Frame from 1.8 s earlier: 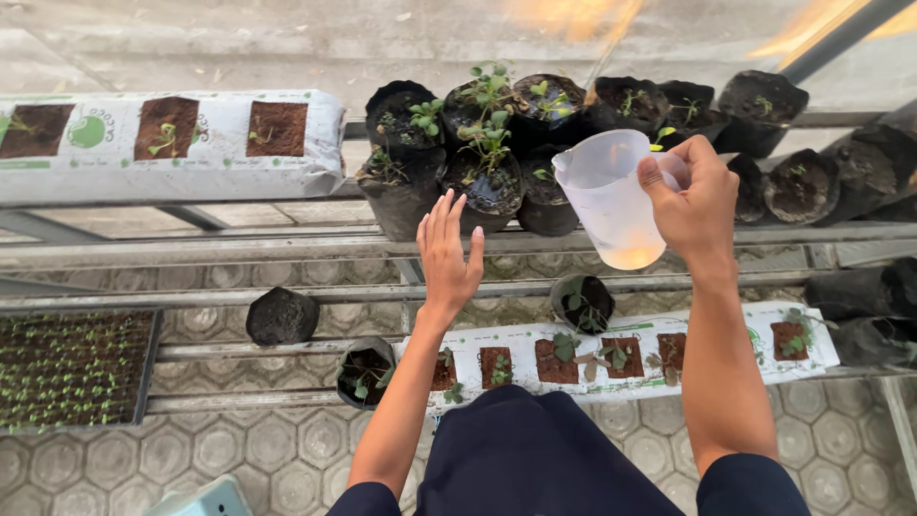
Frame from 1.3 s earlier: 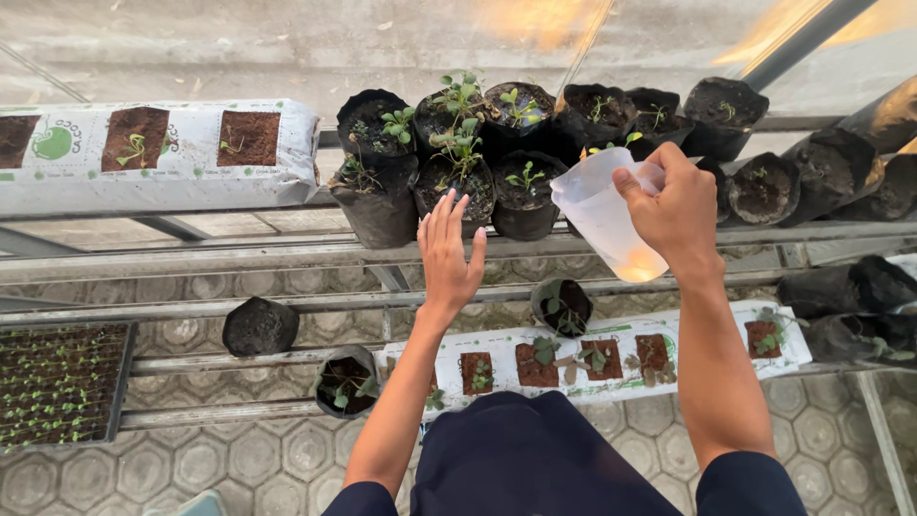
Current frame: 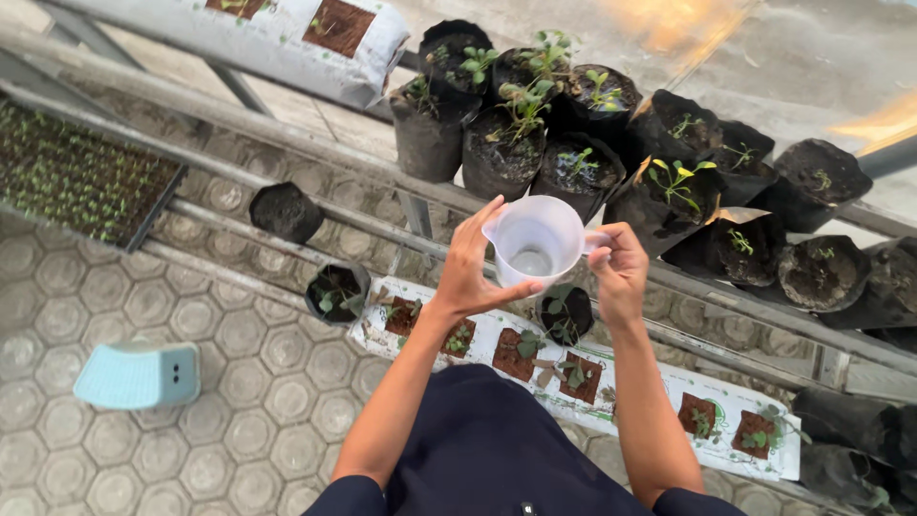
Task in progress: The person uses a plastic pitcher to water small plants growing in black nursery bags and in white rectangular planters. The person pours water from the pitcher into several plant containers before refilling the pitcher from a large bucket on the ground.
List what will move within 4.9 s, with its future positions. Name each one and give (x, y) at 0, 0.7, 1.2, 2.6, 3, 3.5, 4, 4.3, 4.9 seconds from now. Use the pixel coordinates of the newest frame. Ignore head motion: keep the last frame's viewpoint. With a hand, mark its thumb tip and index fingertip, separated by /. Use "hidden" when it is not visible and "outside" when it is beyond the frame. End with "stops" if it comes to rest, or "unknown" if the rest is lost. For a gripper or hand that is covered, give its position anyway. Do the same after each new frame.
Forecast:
translucent plastic pitcher: (537, 244) (457, 285) (417, 297) (392, 323) (394, 325) (402, 327) stops
left hand: (539, 287)/(505, 205) (436, 325)/(425, 261) (360, 307)/(363, 281) (335, 328)/(335, 296) (328, 326)/(341, 290) (328, 317)/(337, 284) (336, 314)/(343, 286) (346, 320)/(346, 290) (329, 320)/(343, 284)
right hand: (599, 250)/(591, 239) (505, 291)/(508, 277) (452, 309)/(462, 296) (405, 334)/(408, 319) (404, 338)/(405, 324) stops

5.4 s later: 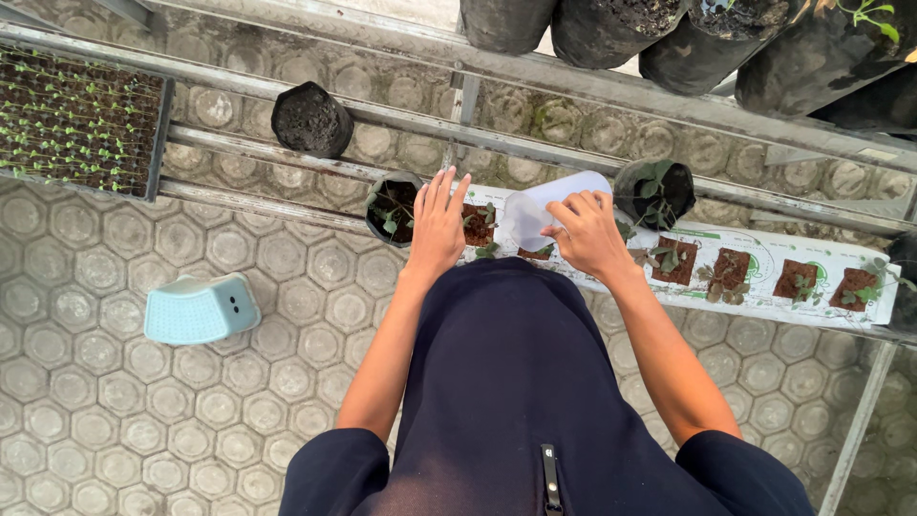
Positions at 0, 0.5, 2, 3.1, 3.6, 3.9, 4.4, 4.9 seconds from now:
translucent plastic pitcher: (550, 209) (549, 207) (574, 221) (614, 248) stops
left hand: (451, 219)/(465, 175) (451, 221)/(465, 177) (482, 222)/(498, 184) (515, 226)/(529, 194) (516, 231)/(529, 198) (515, 232)/(530, 198) (522, 232)/(537, 199) (525, 235)/(537, 200)
right hand: (550, 227)/(549, 212) (548, 226)/(547, 212) (586, 232)/(599, 215) (607, 259)/(621, 242) stops

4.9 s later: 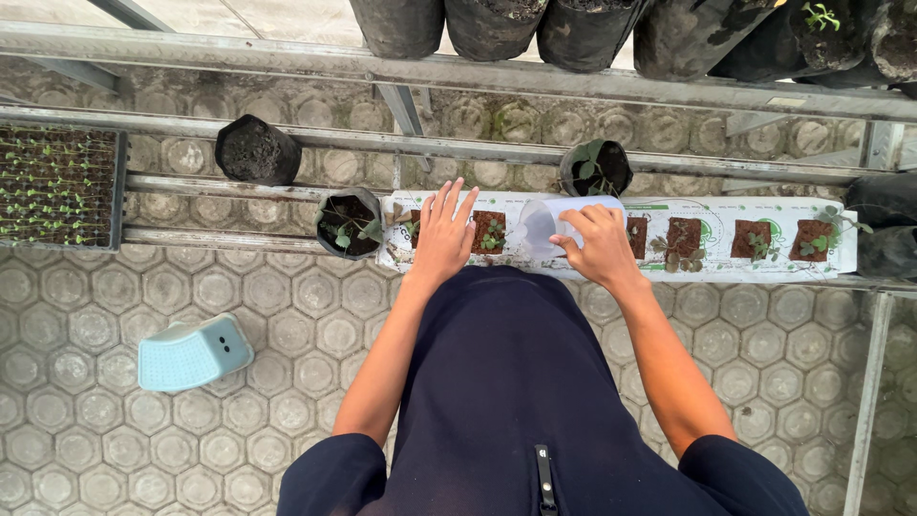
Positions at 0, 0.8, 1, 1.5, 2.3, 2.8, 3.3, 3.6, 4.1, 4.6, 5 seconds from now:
translucent plastic pitcher: (560, 226) (561, 225) (563, 224) (562, 226) (574, 223) (600, 232) (634, 241) (639, 249) (630, 249) (611, 254) (613, 252)
left hand: (470, 225)/(474, 188) (470, 226)/(472, 189) (469, 226)/(471, 190) (470, 228)/(472, 190) (472, 225)/(477, 189) (498, 227)/(504, 191) (530, 230)/(536, 195) (536, 232)/(542, 197) (519, 232)/(526, 197) stops
right hand: (552, 239)/(562, 221) (550, 239)/(560, 220) (551, 238)/(561, 219) (550, 241)/(560, 222) (586, 238)/(598, 219) (603, 243)/(617, 226) (624, 255)/(637, 236) (627, 260)/(639, 242) (616, 262)/(631, 244) (595, 266)/(609, 251) (595, 264)/(610, 249)

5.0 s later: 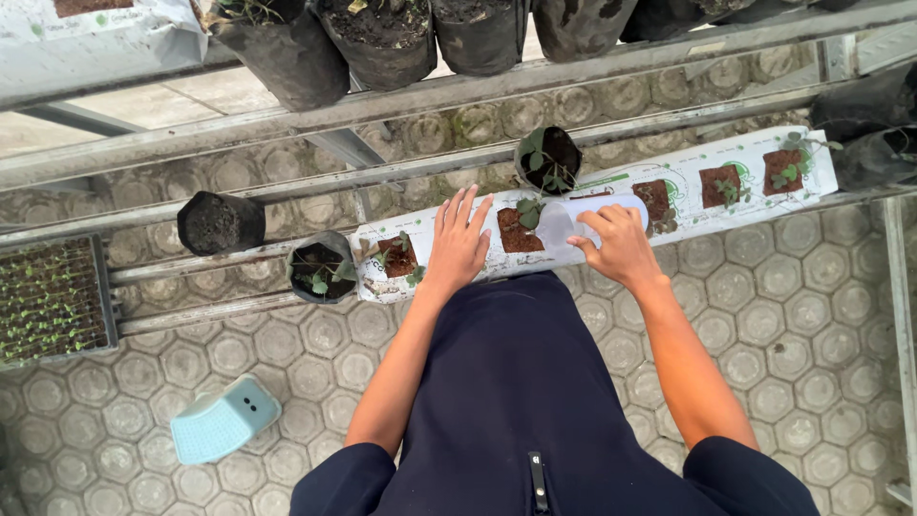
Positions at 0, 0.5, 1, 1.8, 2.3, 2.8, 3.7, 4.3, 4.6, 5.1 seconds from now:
translucent plastic pitcher: (585, 225) (597, 216) (616, 196) (683, 180) (694, 176) (699, 172) (698, 170) (684, 173) (676, 170) (672, 177)
left hand: (487, 233)/(489, 196) (502, 225)/(502, 187) (524, 214)/(521, 178) (577, 194)/(577, 156) (590, 187)/(592, 148) (593, 182)/(595, 145) (606, 183)/(604, 147) (591, 187)/(587, 152) (576, 192)/(573, 156) (563, 195)/(566, 157)
right hand: (570, 241)/(581, 222) (584, 234)/(593, 215) (620, 208)/(630, 187) (677, 191)/(689, 172) (684, 192)/(691, 172) (686, 191)/(693, 170) (696, 183)/(702, 162) (678, 188)/(683, 168) (666, 191)/(671, 171) (661, 199)/(668, 178)

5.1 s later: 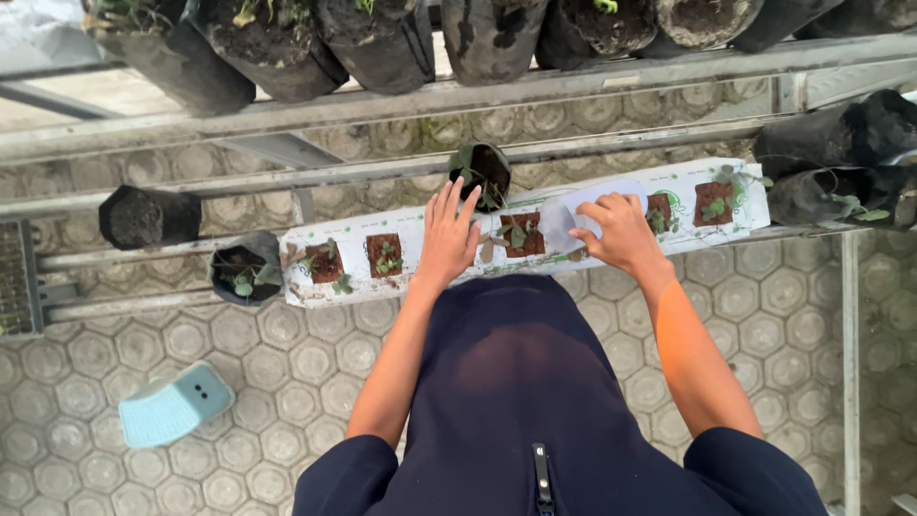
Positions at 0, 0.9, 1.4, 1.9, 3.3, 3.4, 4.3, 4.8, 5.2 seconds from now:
translucent plastic pitcher: (585, 215) (601, 207) (643, 192) (661, 189) (666, 197) (666, 197) (724, 184) (746, 185) (743, 184)
left hand: (477, 226)/(477, 189) (520, 212)/(519, 173) (550, 212)/(547, 175) (560, 210)/(557, 173) (561, 209)/(560, 172) (561, 210)/(560, 172) (599, 200)/(602, 163) (622, 200)/(626, 162) (625, 198)/(630, 161)
right hand: (573, 236)/(581, 216) (602, 221)/(610, 202) (641, 208)/(651, 188) (646, 212)/(653, 192) (646, 222)/(654, 201) (648, 221)/(657, 200) (714, 201)/(726, 182) (726, 204)/(736, 184) (720, 207)/(731, 185)

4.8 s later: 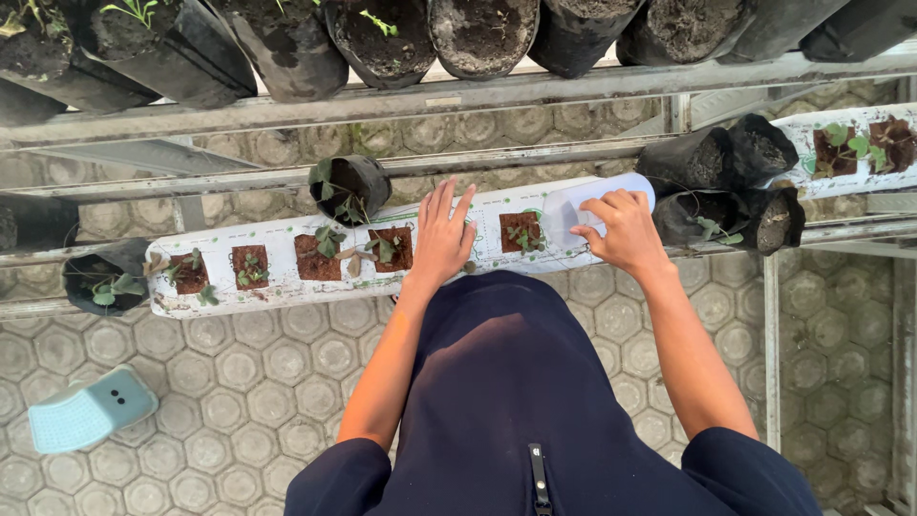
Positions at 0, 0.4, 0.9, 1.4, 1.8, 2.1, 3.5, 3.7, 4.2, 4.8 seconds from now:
translucent plastic pitcher: (592, 212) (591, 210) (592, 212) (592, 212) (591, 213) (590, 215) (586, 220) (591, 219) (626, 231) (641, 243)
left hand: (473, 225)/(471, 187) (475, 223)/(475, 186) (477, 220)/(478, 184) (479, 219)/(479, 182) (480, 218)/(481, 182) (481, 218)/(483, 181) (487, 218)/(492, 181) (493, 216)/(500, 180) (510, 215)/(520, 179) (514, 218)/(524, 183)
right hand: (574, 231)/(582, 211) (571, 233)/(580, 212) (569, 235)/(578, 213) (569, 236)/(577, 214) (568, 237)/(576, 216) (567, 237)/(576, 216) (573, 236)/(587, 217) (595, 232)/(615, 213) (620, 240)/(644, 228) (613, 249)/(633, 235)

